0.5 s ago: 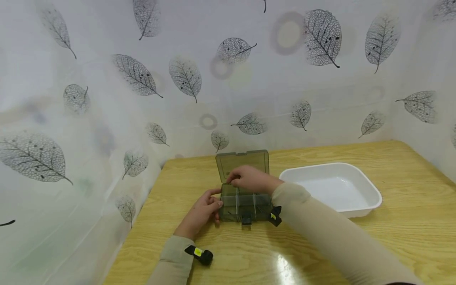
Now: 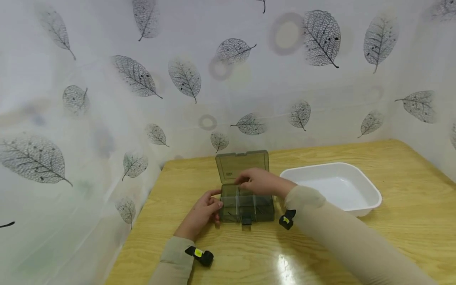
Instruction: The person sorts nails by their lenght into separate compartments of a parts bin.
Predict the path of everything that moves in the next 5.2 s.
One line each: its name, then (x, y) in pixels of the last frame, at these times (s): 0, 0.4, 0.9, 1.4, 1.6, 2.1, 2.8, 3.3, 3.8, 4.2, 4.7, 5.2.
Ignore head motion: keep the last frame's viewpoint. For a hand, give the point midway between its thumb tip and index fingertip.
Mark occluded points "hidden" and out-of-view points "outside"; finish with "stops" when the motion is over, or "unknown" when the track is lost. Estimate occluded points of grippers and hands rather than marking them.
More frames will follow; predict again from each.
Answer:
small metal nail: (290, 195) (290, 195) (290, 195) (290, 195) (290, 193) (292, 198) (282, 188) (247, 196) hidden hidden hidden hidden
left hand: (222, 197) (222, 196) (222, 197) (221, 197) (222, 196) (222, 196) (222, 197) (222, 197) (222, 198) (212, 183) (208, 162) unknown
right hand: (237, 185) (257, 181) (282, 182) (288, 196) (289, 199) (292, 202) (281, 189) (250, 197) (256, 190) (272, 168) (270, 155) (266, 158)

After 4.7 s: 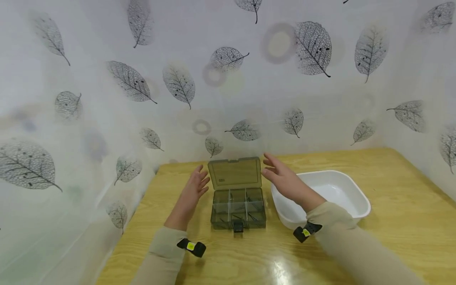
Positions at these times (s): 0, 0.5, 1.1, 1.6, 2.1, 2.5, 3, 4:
right hand: (262, 161) (257, 165) (255, 177) (246, 201) (241, 214) (241, 216) (240, 217) (239, 213)

